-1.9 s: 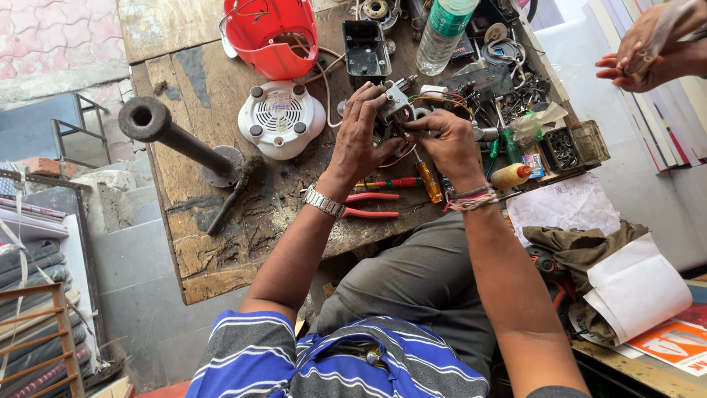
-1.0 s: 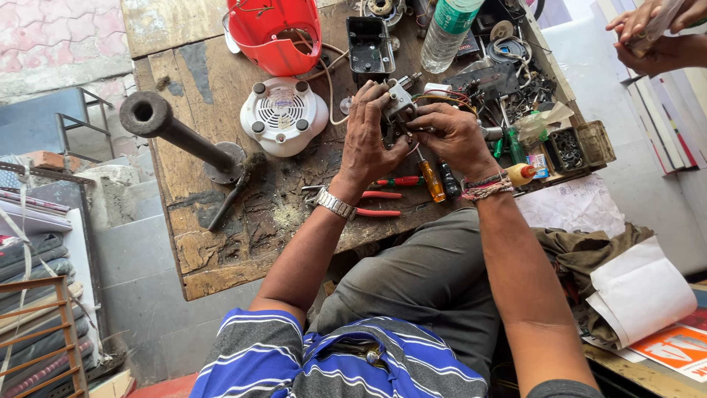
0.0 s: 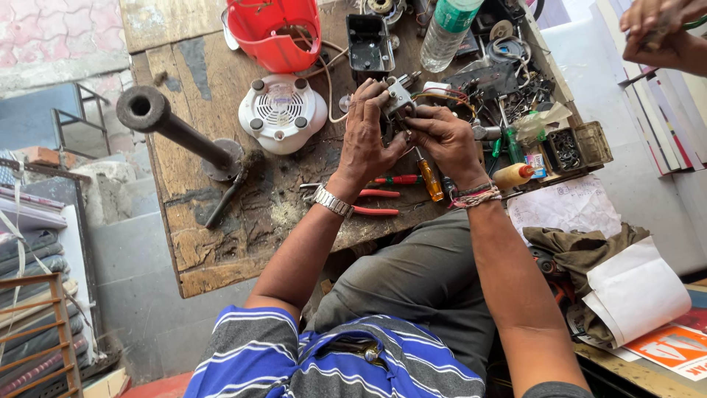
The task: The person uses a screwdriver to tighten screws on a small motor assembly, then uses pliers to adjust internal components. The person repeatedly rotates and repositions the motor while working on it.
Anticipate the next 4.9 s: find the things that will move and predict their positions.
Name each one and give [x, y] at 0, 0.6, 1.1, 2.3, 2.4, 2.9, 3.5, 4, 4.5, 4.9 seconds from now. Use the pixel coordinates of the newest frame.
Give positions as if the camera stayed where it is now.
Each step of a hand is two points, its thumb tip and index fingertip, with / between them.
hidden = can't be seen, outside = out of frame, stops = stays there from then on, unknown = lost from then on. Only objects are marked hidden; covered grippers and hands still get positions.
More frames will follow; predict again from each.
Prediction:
right hand: [411, 134]/[408, 117] [411, 133]/[413, 124] [411, 135]/[411, 121] [408, 135]/[409, 120] [408, 134]/[410, 120] [409, 137]/[413, 125] [432, 153]/[436, 143] [417, 173]/[419, 164] stops

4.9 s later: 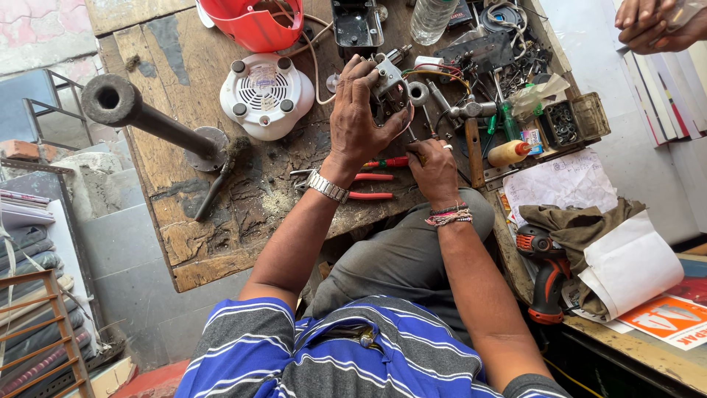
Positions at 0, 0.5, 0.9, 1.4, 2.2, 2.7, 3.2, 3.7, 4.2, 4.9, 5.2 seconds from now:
left hand: [404, 110]/[375, 72] [383, 118]/[370, 87] [385, 131]/[381, 128] [380, 137]/[378, 127] [369, 97]/[378, 84] [370, 104]/[379, 90] [373, 112]/[391, 98] [381, 115]/[394, 92] [370, 113]/[388, 87] [372, 112]/[388, 92] [381, 116]/[393, 92]
right hand: [407, 152]/[408, 145] [404, 146]/[405, 139] [402, 146]/[403, 138] [393, 135]/[398, 127] [391, 111]/[391, 101] [395, 94]/[402, 90] [400, 94]/[408, 88] [402, 116]/[403, 107] [390, 119]/[399, 109] [399, 93]/[408, 90] [403, 93]/[410, 90]

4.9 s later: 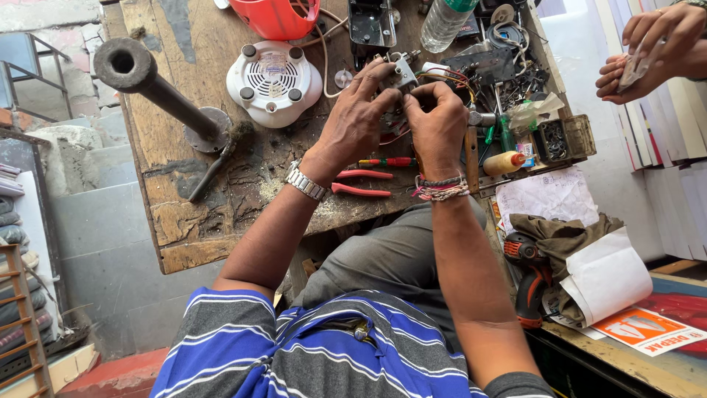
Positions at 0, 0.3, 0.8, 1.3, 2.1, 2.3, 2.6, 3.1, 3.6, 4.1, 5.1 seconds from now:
left hand: [380, 111]/[398, 92] [388, 115]/[402, 93] [386, 118]/[402, 95] [375, 119]/[396, 90] [376, 116]/[373, 111] [377, 123]/[373, 116] [380, 125]/[378, 117] [387, 123]/[382, 111] [386, 126]/[380, 92] [403, 122]/[389, 81] [405, 109]/[397, 66]
right hand: [408, 95]/[416, 93] [411, 95]/[418, 94] [408, 106]/[412, 101] [424, 130]/[422, 128] [387, 166]/[389, 161] stops

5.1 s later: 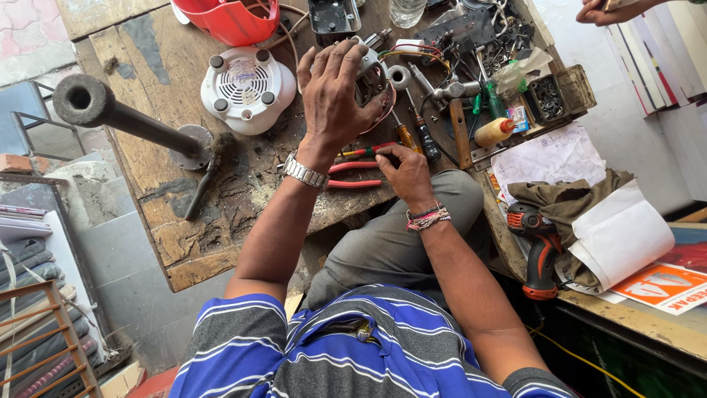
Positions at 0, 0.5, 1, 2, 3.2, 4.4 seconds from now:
small metal motor assembly with red base and wires: [362, 84] [353, 98] [351, 95] stops
left hand: [381, 92]/[362, 49] [351, 119]/[353, 66] [352, 122]/[355, 64] [354, 125]/[358, 64] [354, 117]/[357, 64] [355, 117]/[357, 64]
right hand: [375, 153]/[377, 149] [375, 154]/[378, 150] [375, 157]/[377, 153] [374, 158]/[376, 154] [373, 156]/[375, 152] [360, 129]/[357, 105]

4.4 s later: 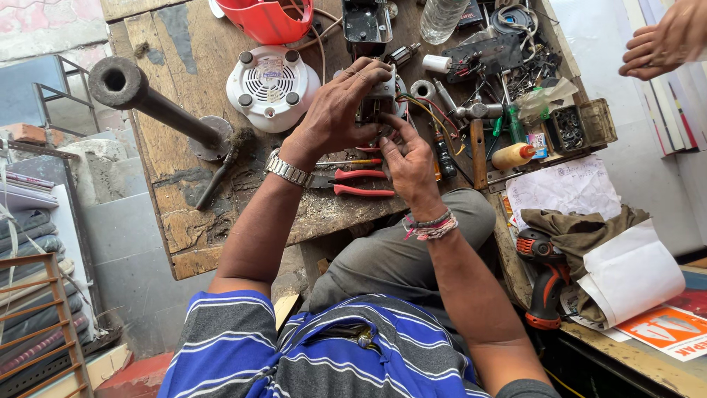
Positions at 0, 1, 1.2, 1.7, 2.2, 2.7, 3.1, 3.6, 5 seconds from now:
left hand: [377, 127]/[387, 75] [379, 127]/[386, 72] [377, 129]/[386, 71] [378, 129]/[386, 74] [380, 133]/[388, 73] [347, 151]/[345, 143] [326, 142]/[315, 134] [333, 136]/[337, 132] [367, 170]/[371, 168]
right hand: [380, 139]/[380, 115] [394, 162]/[392, 157] [392, 162]/[390, 159] [391, 164]/[389, 160] [391, 164]/[390, 160] [388, 166]/[386, 160] [388, 166]/[388, 160] [383, 169]/[384, 159] [375, 174]/[374, 165]

